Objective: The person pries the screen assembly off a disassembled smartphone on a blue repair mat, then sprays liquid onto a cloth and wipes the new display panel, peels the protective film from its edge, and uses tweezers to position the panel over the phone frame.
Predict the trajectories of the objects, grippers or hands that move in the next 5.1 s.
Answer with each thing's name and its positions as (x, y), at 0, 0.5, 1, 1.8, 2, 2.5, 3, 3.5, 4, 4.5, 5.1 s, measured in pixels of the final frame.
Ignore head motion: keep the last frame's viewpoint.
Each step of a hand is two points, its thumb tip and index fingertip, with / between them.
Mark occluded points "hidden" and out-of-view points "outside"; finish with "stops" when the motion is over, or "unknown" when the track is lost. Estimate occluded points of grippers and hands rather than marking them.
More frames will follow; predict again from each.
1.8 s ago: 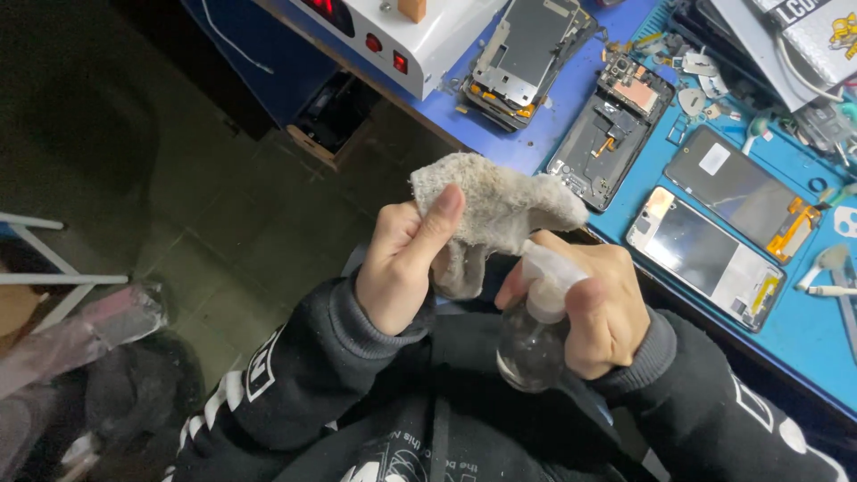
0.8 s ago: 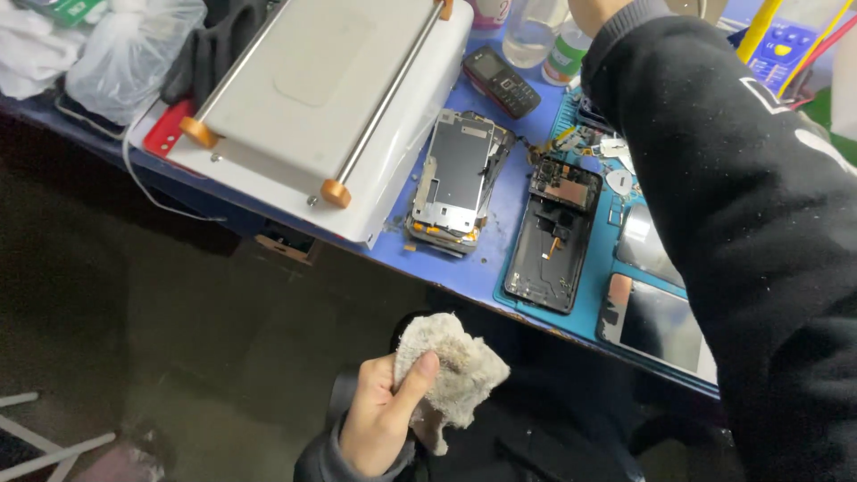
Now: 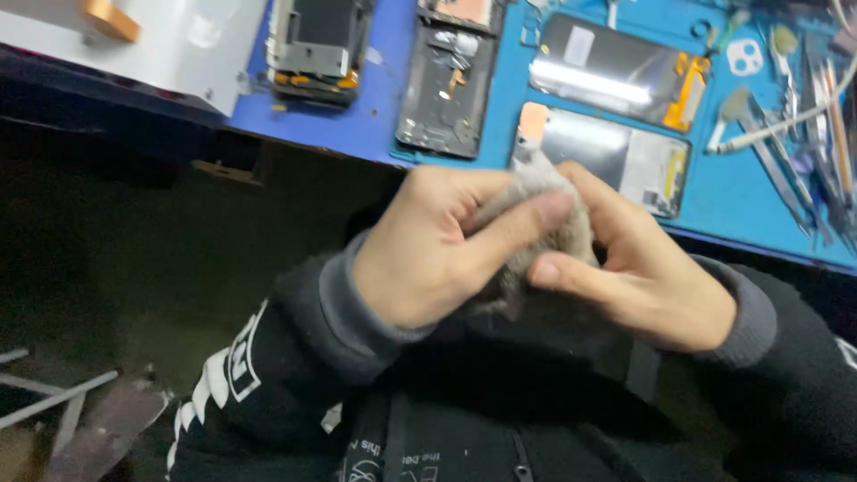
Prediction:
grey cleaning cloth: (536, 234) (625, 270) (740, 274) (743, 208) (719, 216) (702, 220) (702, 232) (664, 191) (686, 230) (656, 191) (653, 188)
silver phone frame with black centre: (605, 158) (605, 158) (605, 158) (605, 158) (621, 142) (622, 176) (566, 216) (573, 219) (573, 224) (568, 224) (576, 218)
left hand: (561, 219)/(570, 237) (661, 215)/(631, 217) (675, 260)/(684, 252) (543, 177)/(595, 51) (562, 166)/(628, 26) (713, 207)/(670, 81) (627, 264)/(614, 165) (642, 249)/(561, 159) (636, 258)/(565, 167) (638, 254)/(563, 168) (644, 249)/(562, 160)
right hand: (537, 268)/(518, 193) (654, 294)/(614, 254) (788, 280)/(721, 266) (712, 190)/(732, 171) (695, 205)/(717, 195) (714, 235)/(726, 211) (717, 249)/(715, 222) (701, 216)/(692, 188) (715, 251)/(685, 199) (691, 217)/(683, 190) (692, 222)/(677, 192)

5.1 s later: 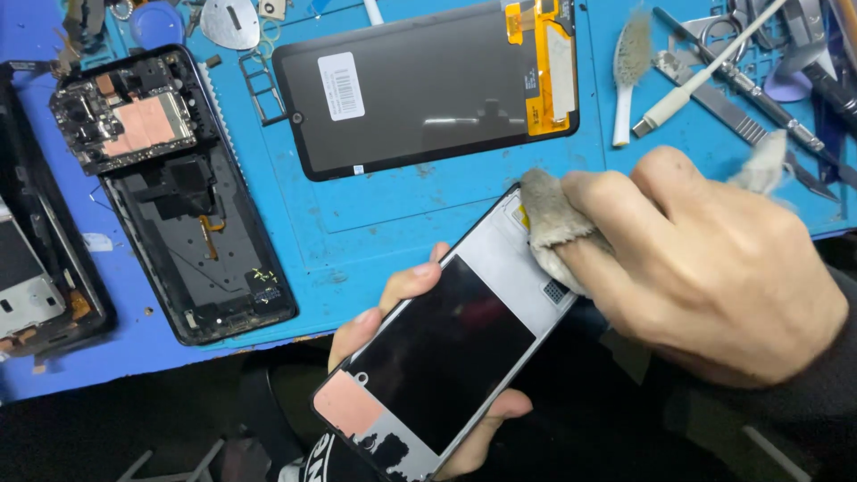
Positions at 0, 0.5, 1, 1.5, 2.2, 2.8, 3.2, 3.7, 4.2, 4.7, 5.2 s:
grey cleaning cloth: (556, 225) (612, 280) (607, 272) (554, 230) (583, 266) outside outside stops
silver phone frame with black centre: (449, 339) (453, 346) (448, 349) (446, 348) (441, 358) (469, 367) (475, 373) (475, 359) (502, 351) (495, 355) (503, 358)
double-ended metal pry tool: (755, 98) (755, 98) (755, 98) (755, 98) (755, 98) (755, 98) (751, 122) (770, 206) (788, 286) (712, 391) (678, 379)
left hand: (527, 412)/(373, 318) (540, 415)/(390, 314) (542, 417)/(388, 319) (533, 416)/(373, 322) (537, 431)/(378, 334) (549, 432)/(490, 320) (558, 415)/(427, 341) (562, 406)/(441, 324) (570, 404)/(477, 375) (569, 394)/(472, 356) (573, 399)/(465, 354)
right hand: (616, 284)/(584, 240) (659, 336)/(596, 274) (641, 304)/(601, 251) (639, 313)/(592, 266) (631, 295)/(607, 259) (823, 171)/(812, 108) (784, 174)/(794, 154) unknown

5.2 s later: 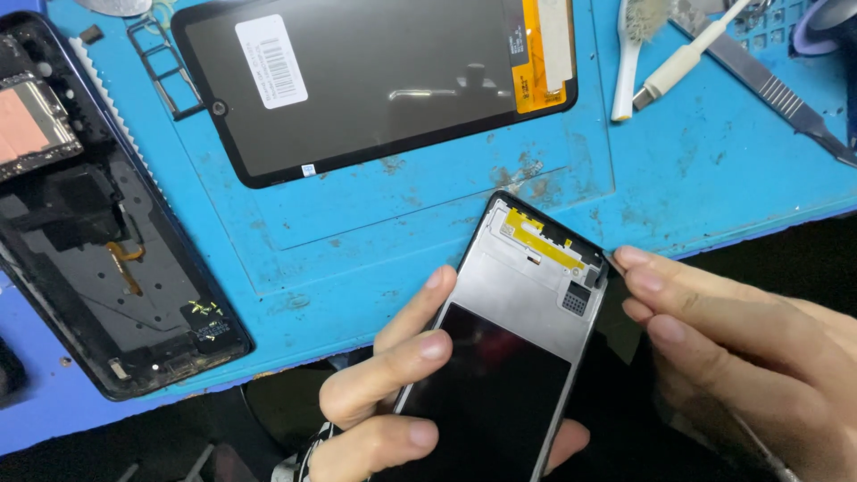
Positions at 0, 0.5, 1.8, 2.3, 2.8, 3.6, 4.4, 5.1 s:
silver phone frame with black centre: (495, 372) (494, 373) (495, 387) (517, 321) (531, 278) (511, 383) (499, 360) (496, 356)
double-ended metal pry tool: (716, 399) (718, 395) (710, 369) hidden hidden (688, 378) (657, 327) (657, 322)
left hand: (581, 419)/(449, 378) (578, 414)/(457, 377) (592, 432)/(427, 446) unknown
right hand: (640, 353)/(662, 311) (644, 363)/(660, 318) (620, 307)/(598, 263) (594, 241)/(590, 224) (601, 262)/(615, 251) (621, 331)/(605, 276) (587, 295)/(562, 248) (587, 285)/(563, 246)

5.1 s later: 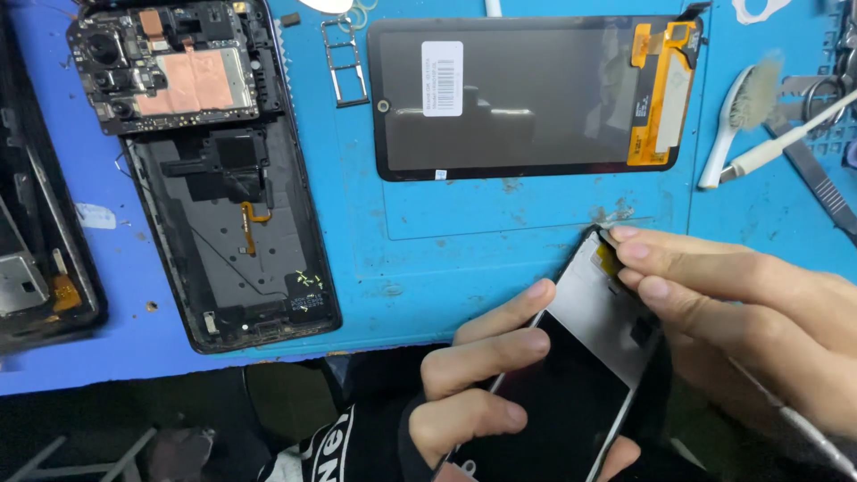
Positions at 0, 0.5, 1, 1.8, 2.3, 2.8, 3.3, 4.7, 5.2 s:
right hand: (655, 316)/(649, 275) (657, 321)/(662, 274) (660, 322)/(655, 282) (659, 336)/(651, 278) (653, 336)/(641, 292) (654, 332)/(642, 291) (646, 340)/(640, 297) (649, 329)/(640, 280) (619, 321)/(640, 272)

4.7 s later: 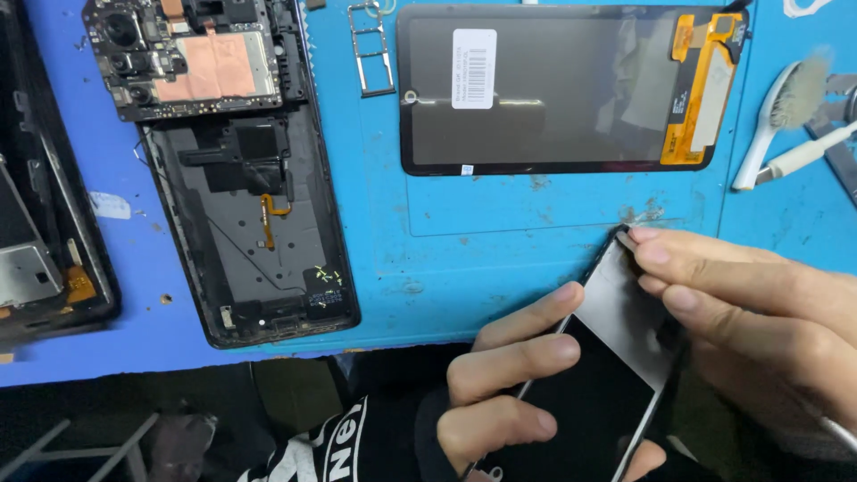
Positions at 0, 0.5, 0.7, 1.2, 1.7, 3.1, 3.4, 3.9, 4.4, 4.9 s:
silver phone frame with black centre: (589, 375) (593, 377) (590, 373) (586, 374) (585, 375) (597, 367) (599, 373) (602, 385) (564, 480) outside
double-ended metal pry tool: (763, 368) (757, 370) (743, 359) (732, 368) (728, 363) (773, 336) (779, 363) (843, 295) (751, 307) (751, 307)
small white brush: (777, 118) (777, 118) (777, 118) (777, 118) (777, 118) (777, 118) (777, 118) (777, 118) (777, 118) (844, 152)
left hand: (664, 449)/(541, 409) (669, 444)/(542, 404) (668, 438)/(538, 402) (666, 442)/(537, 404) (664, 434)/(536, 399) (678, 437)/(543, 394) (681, 438)/(540, 388) (670, 446)/(530, 390) outside/(451, 323) outside/(469, 355)
right hand: (673, 342)/(667, 291) (642, 332)/(669, 283) (654, 293)/(679, 272) (659, 320)/(671, 282) (650, 314)/(669, 279) (680, 270)/(706, 267) (680, 293)/(682, 276) (819, 281)/(796, 287) (845, 290)/(842, 249) (817, 211)/outside

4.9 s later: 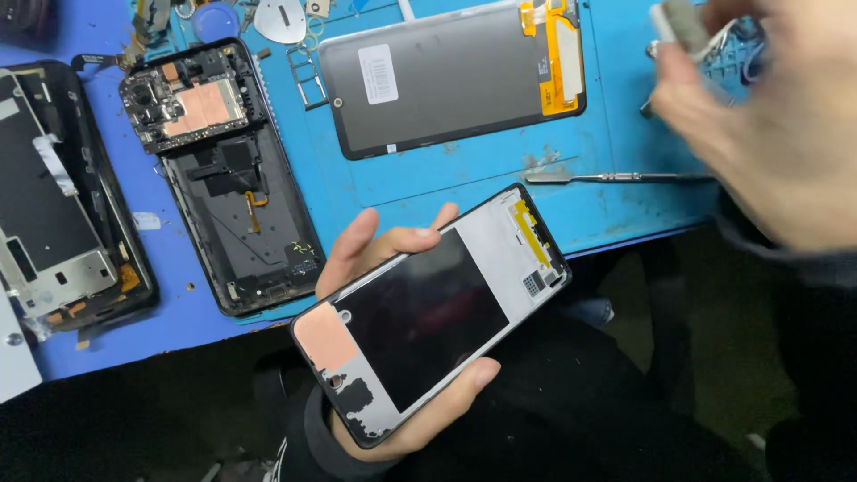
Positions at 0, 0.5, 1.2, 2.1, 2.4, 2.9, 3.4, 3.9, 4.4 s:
silver phone frame with black centre: (428, 316) (469, 336) (435, 316) (397, 303) (392, 306) (376, 314) (394, 337) (410, 333) (388, 320)
small white brush: (676, 29) (585, 209) (601, 214) (596, 204) (587, 240) (529, 234) (536, 205) (553, 146) (701, 134)
left hand: (488, 362)/(368, 219) (518, 395)/(417, 278) (466, 392)/(353, 228) (528, 337)/(411, 212) (523, 315)/(407, 226) (509, 319)/(399, 236) (519, 334)/(413, 241) (528, 358)/(425, 254) (514, 371)/(420, 235)
right hand: (652, 77)/(685, 54) (621, 207)/(642, 151) (690, 245)/(693, 201) (593, 233)/(634, 220) (626, 264)/(638, 233) (543, 245)/(564, 233) (556, 233)/(580, 232) (587, 195)/(614, 202) (731, 159)/(719, 139)

